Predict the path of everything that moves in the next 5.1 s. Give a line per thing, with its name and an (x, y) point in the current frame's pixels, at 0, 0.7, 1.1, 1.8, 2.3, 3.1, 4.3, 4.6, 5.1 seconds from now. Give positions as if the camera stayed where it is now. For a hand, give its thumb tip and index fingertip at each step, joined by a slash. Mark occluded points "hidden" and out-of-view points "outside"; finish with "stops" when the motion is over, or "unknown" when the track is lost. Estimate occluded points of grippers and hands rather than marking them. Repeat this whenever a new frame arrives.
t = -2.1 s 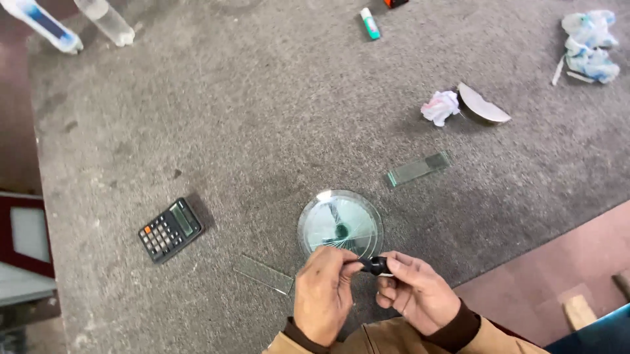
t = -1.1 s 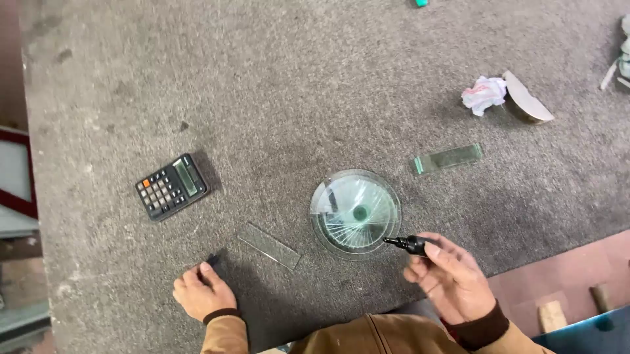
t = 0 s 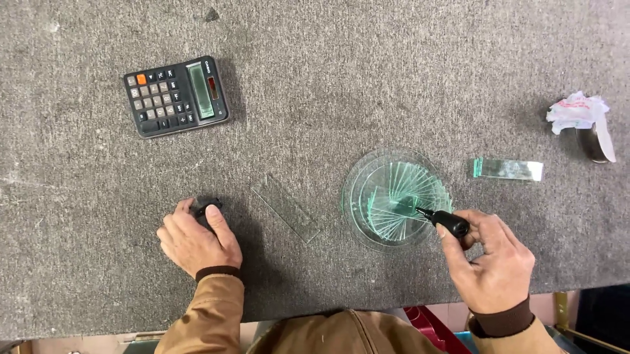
black glue bottle: (447, 221) (445, 219) (444, 218) (444, 219) (450, 217) (445, 218) (463, 225) (475, 222) (498, 219)
left hand: (210, 208)/(191, 203) (210, 206)/(190, 203) (212, 206)/(191, 201) (213, 206)/(190, 201) (214, 206)/(191, 202) (207, 208)/(190, 202) (219, 212)/(185, 203) (242, 229)/(207, 229) (266, 240)/(249, 242)
right hand: (445, 227)/(458, 218) (445, 224)/(455, 216) (445, 222)/(453, 214) (444, 220)/(449, 214) (448, 220)/(459, 213) (444, 222)/(453, 215) (453, 222)/(463, 215) (465, 225)/(475, 217) (491, 227)/(498, 213)

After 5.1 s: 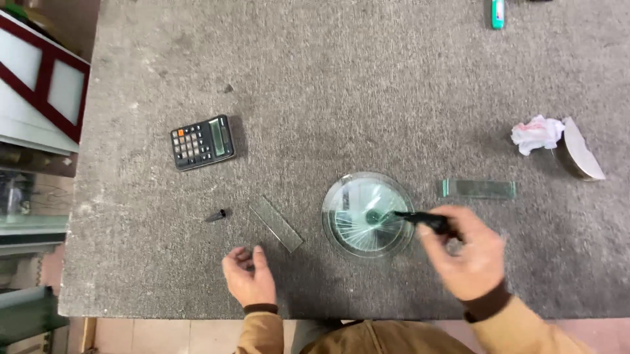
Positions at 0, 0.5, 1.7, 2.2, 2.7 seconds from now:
black glue bottle: (427, 220) (479, 254) (391, 221) (384, 222) (408, 220)
left hand: (254, 248)/(243, 250) (287, 223)/(259, 230) (298, 228)/(267, 228) (296, 228)/(266, 227) (290, 228)/(266, 227)
right hand: (421, 227)/(428, 215) (483, 270)/(480, 254) (387, 228)/(394, 220) (385, 230)/(390, 221) (403, 227)/(409, 215)

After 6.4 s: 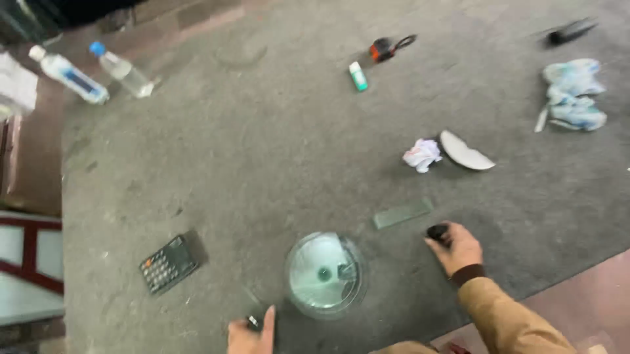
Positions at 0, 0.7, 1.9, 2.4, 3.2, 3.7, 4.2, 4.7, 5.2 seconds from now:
black glue bottle: (438, 233) (414, 253) stops
clear rectangular glass strip: (255, 308) (246, 334) (300, 342) (306, 316) (310, 312) stops
left hand: (271, 323)/(243, 342) outside (267, 334)/(272, 328) (272, 310)/(276, 302) (275, 312)/(279, 302) (277, 312)/(280, 301) stops
right hand: (424, 244)/(437, 230) (407, 345)/(446, 347) (338, 341)/(336, 350) (340, 322)/(336, 327) (343, 322)/(338, 327) (342, 319)/(337, 324) stops

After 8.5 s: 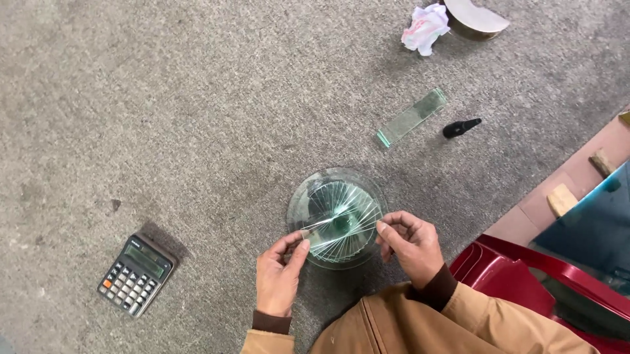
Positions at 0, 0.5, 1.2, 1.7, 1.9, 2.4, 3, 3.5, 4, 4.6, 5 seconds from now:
left hand: (308, 244)/(307, 233) (308, 244)/(305, 231) (310, 244)/(308, 234) (310, 246)/(309, 236) (310, 246)/(309, 237) (310, 245)/(308, 232) (325, 244)/(318, 233) stops

